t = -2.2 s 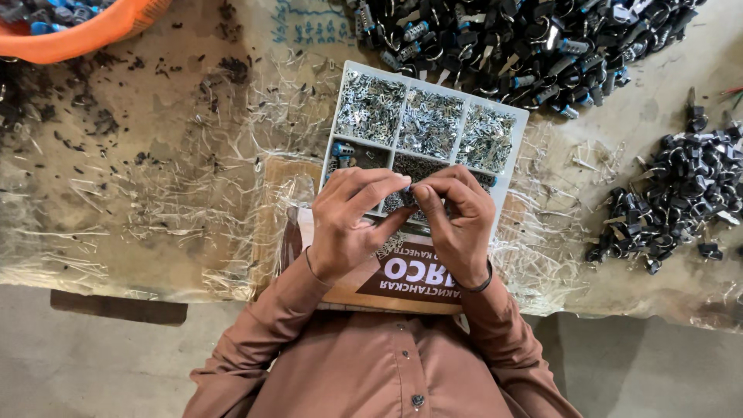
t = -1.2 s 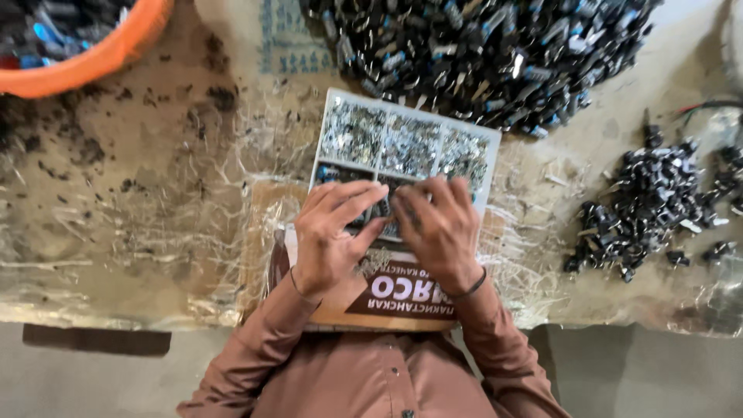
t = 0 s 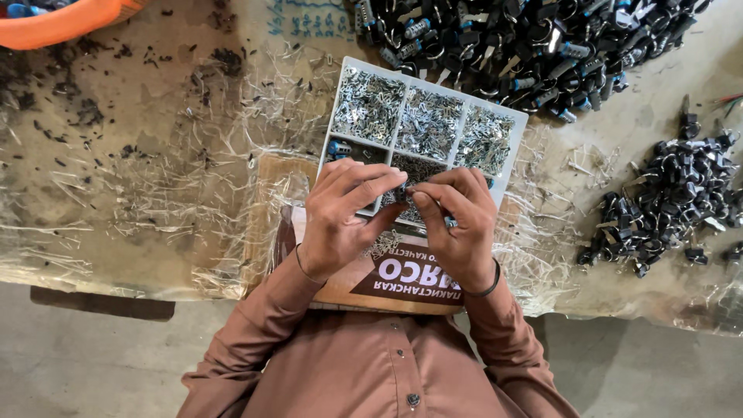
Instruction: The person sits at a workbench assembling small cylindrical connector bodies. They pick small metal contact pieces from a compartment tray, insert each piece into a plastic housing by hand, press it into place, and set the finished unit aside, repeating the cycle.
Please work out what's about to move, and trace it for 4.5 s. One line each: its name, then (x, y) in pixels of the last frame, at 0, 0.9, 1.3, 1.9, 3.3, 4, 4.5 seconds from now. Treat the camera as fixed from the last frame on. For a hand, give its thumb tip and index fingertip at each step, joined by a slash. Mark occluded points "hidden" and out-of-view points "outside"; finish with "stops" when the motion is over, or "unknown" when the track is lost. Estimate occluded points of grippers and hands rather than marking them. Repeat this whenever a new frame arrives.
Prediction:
slotted metal lock cylinder with blue cap: (402, 193) (400, 195) (402, 196) (404, 197) hidden (401, 208) (406, 215)
left hand: (401, 205)/(400, 175) (399, 208)/(400, 178) (404, 206)/(405, 181) (402, 205)/(408, 179) (396, 209)/(406, 189) (395, 218)/(402, 191) (399, 224)/(406, 200)
right hand: (415, 193)/(416, 188) (417, 198)/(411, 195) (414, 199)/(413, 194) (414, 200)/(414, 196) (416, 205)/(415, 198) (414, 212)/(415, 204) (418, 209)/(426, 201)

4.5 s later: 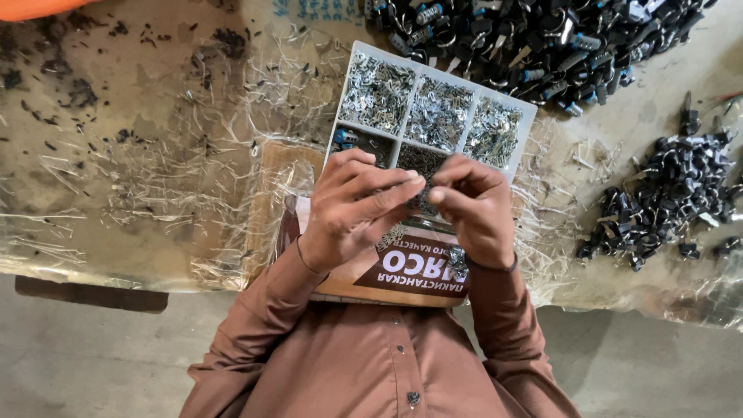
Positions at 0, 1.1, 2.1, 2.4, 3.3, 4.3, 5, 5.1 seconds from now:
slotted metal lock cylinder with blue cap: (416, 197) (407, 185) hidden hidden (400, 191) (401, 195) (429, 167) (423, 166)
left hand: (408, 207)/(417, 182) (402, 195)/(410, 165) (404, 202)/(416, 175) (397, 204)/(419, 178) (401, 201)/(401, 172) (404, 206)/(404, 177) (363, 183)/(348, 152) (354, 186)/(351, 168)
right hand: (426, 193)/(433, 184) (421, 193)/(419, 185) (418, 201)/(421, 194) (423, 204)/(425, 199) (412, 193)/(418, 184) (417, 191)/(420, 184) (421, 175)/(431, 165) (418, 173)/(428, 164)

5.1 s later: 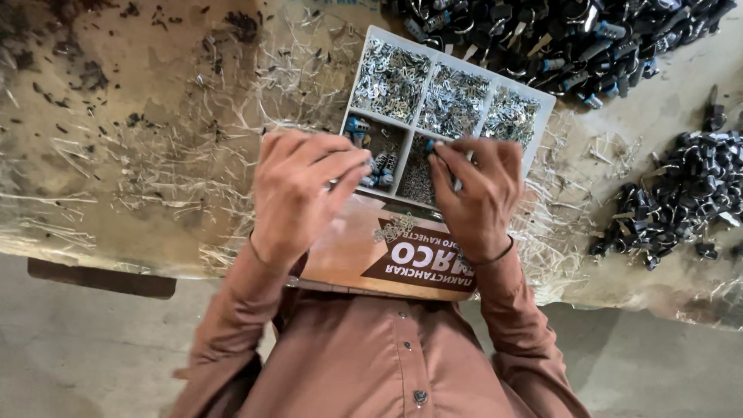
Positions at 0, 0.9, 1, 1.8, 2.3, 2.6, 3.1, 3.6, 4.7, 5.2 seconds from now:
slotted metal lock cylinder with blue cap: hidden (442, 227) (441, 219) (419, 186) (421, 194) (435, 202) (434, 203) (433, 200) (431, 203) (429, 205)
left hand: (366, 169)/(363, 149) (431, 236)/(458, 208) (429, 226)/(455, 195) (414, 200)/(420, 163) (409, 202)/(431, 175) (425, 211)/(438, 184) (434, 213)/(433, 181) (436, 213)/(441, 184) (428, 214)/(440, 184) (431, 218)/(439, 186)
right hand: (431, 158)/(442, 149) (453, 229)/(456, 218) (454, 218)/(455, 205) (431, 186)/(434, 181) (432, 194)/(435, 189) (445, 198)/(447, 203) (445, 195)/(442, 200) (441, 204)/(448, 196) stops

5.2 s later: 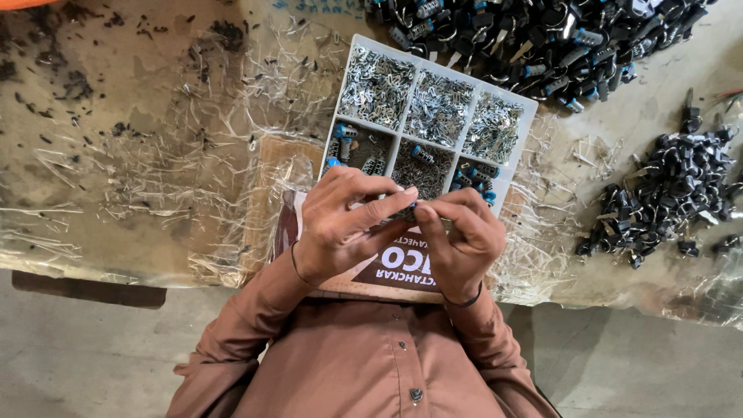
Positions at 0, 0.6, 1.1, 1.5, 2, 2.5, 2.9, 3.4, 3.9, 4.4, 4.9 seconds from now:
slotted metal lock cylinder with blue cap: (407, 210) (403, 191) (400, 189) (398, 191) (399, 190) (398, 193) (399, 196) (402, 204) (393, 190) (390, 189) (397, 193)
left hand: (409, 223)/(414, 191) (400, 211)/(403, 173) (400, 204)/(402, 170) (399, 205)/(401, 172) (398, 203)/(396, 170) (398, 206)/(402, 175) (395, 211)/(401, 180) (397, 215)/(408, 189) (397, 206)/(399, 169) (394, 200)/(390, 171) (396, 206)/(399, 176)
right hand: (420, 205)/(424, 202) (409, 182)/(415, 173) (409, 175)/(415, 162) (404, 179)/(408, 167) (420, 192)/(422, 187) (410, 199)/(410, 194) (412, 204)/(410, 198) (411, 213)/(412, 205) (404, 173)/(412, 166) (424, 182)/(429, 181) (411, 192)/(413, 185)

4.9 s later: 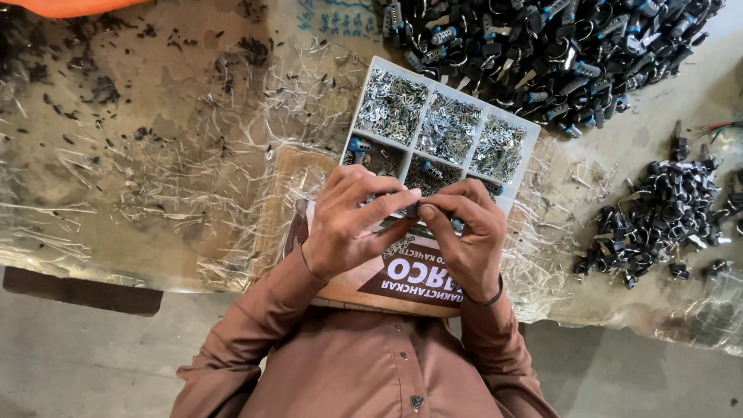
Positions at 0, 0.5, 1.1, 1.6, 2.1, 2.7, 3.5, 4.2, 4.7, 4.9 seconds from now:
slotted metal lock cylinder with blue cap: (412, 208) (412, 214) (410, 207) (406, 207) (408, 207) (410, 213) (449, 189) stops
slotted metal lock cylinder with blue cap: hidden hidden hidden hidden hidden hidden hidden (432, 242) (407, 211) (411, 206)
left hand: (410, 221)/(417, 192) (408, 222)/(417, 197) (411, 217)/(409, 190) (412, 216)/(412, 190) (412, 218)/(408, 188) (415, 228)/(411, 196) (373, 192)/(371, 181) (433, 259)/(429, 242) (411, 227)/(418, 196) (409, 218)/(419, 184)
right hand: (424, 208)/(426, 200) (415, 213)/(422, 203) (419, 193)/(425, 184) (436, 190)/(443, 182) (424, 210)/(423, 206) (430, 219)/(437, 201) (439, 189)/(454, 188) (444, 239)/(443, 220) (434, 214)/(447, 197) (419, 203)/(424, 194)

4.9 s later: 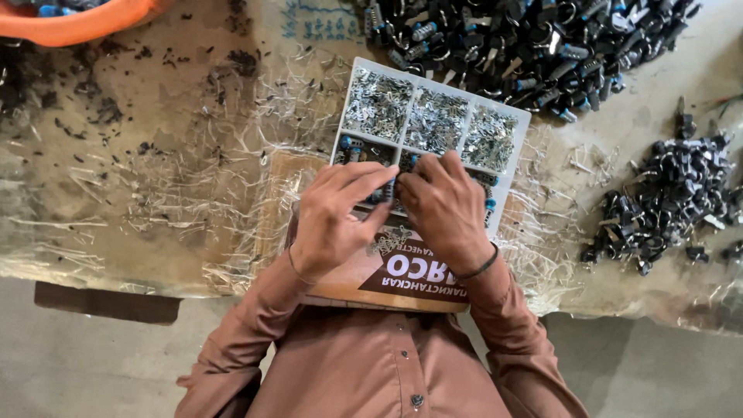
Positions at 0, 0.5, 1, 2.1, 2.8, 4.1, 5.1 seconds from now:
left hand: (388, 203)/(392, 168) (393, 208)/(404, 170) (396, 205)/(396, 174) (390, 206)/(390, 175) (392, 209)/(389, 176) (390, 213)/(393, 190) (392, 223)/(388, 186)
right hand: (401, 190)/(405, 180) (405, 185)/(414, 177) (417, 191)/(420, 182) (405, 183)/(411, 169) (405, 195)/(406, 192) (401, 200)/(409, 199) (407, 202)/(404, 199)

